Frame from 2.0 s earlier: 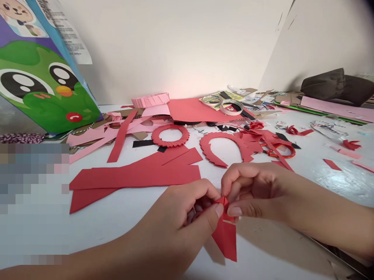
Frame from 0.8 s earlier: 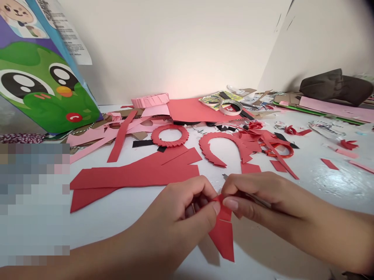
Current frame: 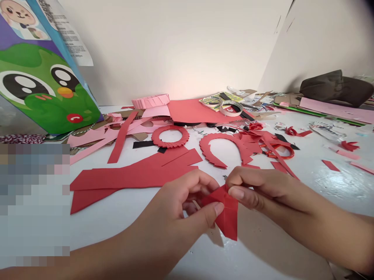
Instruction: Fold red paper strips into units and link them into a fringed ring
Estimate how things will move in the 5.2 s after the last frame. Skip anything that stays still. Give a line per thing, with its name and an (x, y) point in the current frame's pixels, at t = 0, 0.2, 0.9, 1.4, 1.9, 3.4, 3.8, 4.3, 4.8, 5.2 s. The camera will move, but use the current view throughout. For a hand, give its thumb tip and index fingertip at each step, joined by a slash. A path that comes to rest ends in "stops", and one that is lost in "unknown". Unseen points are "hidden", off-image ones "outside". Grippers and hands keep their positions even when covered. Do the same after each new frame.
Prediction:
small folded red paper unit: (224, 209) (220, 202) (208, 187) (218, 199) (219, 193) (228, 193) (220, 184) (227, 191) (225, 193) (221, 181)
left hand: (225, 200)/(223, 199) (222, 198)/(218, 191) (221, 191)/(218, 189) (220, 202)/(217, 213) (228, 203)/(217, 222) (223, 197)/(216, 210) (216, 184)/(208, 204) (226, 198)/(216, 218) (225, 200)/(215, 224) (221, 193)/(220, 222)
right hand: (222, 186)/(236, 214) (227, 178)/(235, 205) (223, 195)/(230, 207) (225, 184)/(224, 197) (220, 192)/(222, 206) (231, 175)/(223, 164) (236, 178)/(230, 161) (227, 176)/(239, 197) (225, 178)/(226, 184) (234, 208)/(228, 217)

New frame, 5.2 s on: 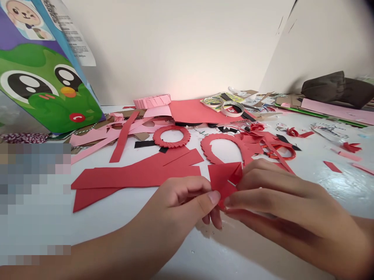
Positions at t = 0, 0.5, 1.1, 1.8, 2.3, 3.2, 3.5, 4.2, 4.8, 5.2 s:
left hand: (223, 192)/(223, 222) (223, 195)/(220, 225) (219, 195)/(217, 222) (223, 203)/(217, 228) (223, 206)/(226, 227) (219, 199)/(217, 227) (222, 204)/(218, 228) (220, 206)/(216, 225) (224, 200)/(220, 218) (227, 204)/(229, 224)
right hand: (236, 207)/(230, 217) (233, 209)/(229, 211) (234, 201)/(228, 206) (226, 194)/(230, 207) (227, 192)/(231, 203) (226, 195)/(228, 206) (226, 195)/(231, 207) (226, 196)/(231, 208) (223, 193)/(230, 206) (220, 195)/(228, 210)

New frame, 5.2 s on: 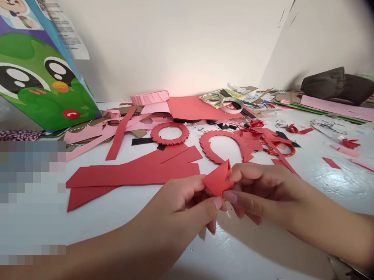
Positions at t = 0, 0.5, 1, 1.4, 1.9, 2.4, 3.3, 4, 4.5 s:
small folded red paper unit: (218, 180) (221, 182) (218, 179) (220, 199) (218, 185) (219, 184) (235, 203) (231, 201) (231, 192)
left hand: (225, 201)/(228, 222) (224, 201)/(220, 220) (226, 197)/(218, 212) (228, 187)/(219, 189) (211, 174)/(209, 186) (209, 176)/(208, 188) (222, 192)/(216, 200) (220, 190)/(225, 209) (217, 182)/(224, 200)
right hand: (219, 193)/(227, 208) (224, 195)/(235, 214) (220, 191)/(231, 207) (224, 206)/(232, 224) (228, 176)/(231, 188) (226, 180)/(228, 185) (222, 194)/(230, 206) (246, 199)/(224, 201) (253, 203)/(219, 196)

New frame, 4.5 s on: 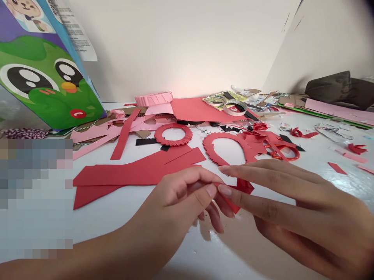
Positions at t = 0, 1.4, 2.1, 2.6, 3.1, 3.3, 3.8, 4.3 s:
small folded red paper unit: (237, 194) (229, 173) (224, 185) (226, 182) (224, 183) (226, 183) (229, 181) (234, 190)
left hand: (223, 184)/(230, 202) (221, 185)/(226, 205) (233, 195)/(225, 214) (231, 202)/(228, 217) (229, 207)/(225, 220) (236, 206)/(227, 217) (230, 198)/(226, 216) (232, 209)/(231, 224)
right hand: (258, 206)/(225, 198) (226, 179)/(230, 196) (226, 185)/(234, 208) (227, 185)/(234, 204) (225, 188)/(228, 205) (220, 204)/(231, 216) (222, 194)/(236, 215) (224, 201)/(238, 225)

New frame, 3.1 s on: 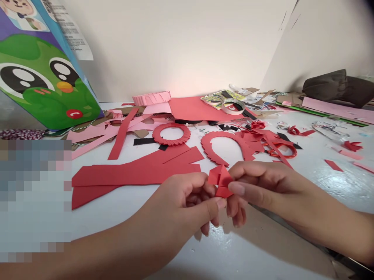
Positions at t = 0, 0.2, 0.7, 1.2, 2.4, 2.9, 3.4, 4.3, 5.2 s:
small folded red paper unit: (221, 181) (223, 181) (226, 179) (232, 188) (225, 190) (220, 194) (217, 193) (219, 194) (218, 198)
left hand: (226, 205)/(223, 218) (233, 204)/(224, 215) (227, 196)/(223, 214) (230, 207)/(229, 222) (225, 197)/(216, 211) (219, 191)/(219, 204) (215, 186)/(218, 199) (223, 192)/(219, 208) (221, 190)/(219, 191)
right hand: (221, 186)/(225, 204) (217, 203)/(228, 214) (219, 192)/(233, 213) (221, 200)/(235, 223) (225, 181)/(236, 202) (224, 187)/(225, 199) (221, 191)/(230, 200) (224, 184)/(235, 207) (226, 189)/(224, 196)

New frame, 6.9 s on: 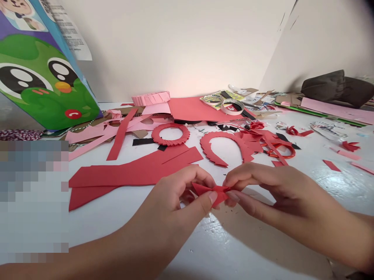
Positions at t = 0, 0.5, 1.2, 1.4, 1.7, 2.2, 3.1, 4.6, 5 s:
left hand: (219, 190)/(216, 196) (218, 189)/(221, 194) (225, 189)/(225, 206) (219, 183)/(225, 202) (216, 181)/(224, 204) (221, 186)/(222, 203) (224, 187)/(218, 209) (220, 185)/(218, 207) (220, 185)/(220, 204)
right hand: (226, 192)/(224, 204) (221, 197)/(224, 201) (222, 195)/(224, 197) (223, 194)/(223, 194) (225, 194)/(225, 197) (228, 179)/(225, 190) (220, 197)/(233, 210) (223, 194)/(236, 206) (223, 197)/(234, 206)

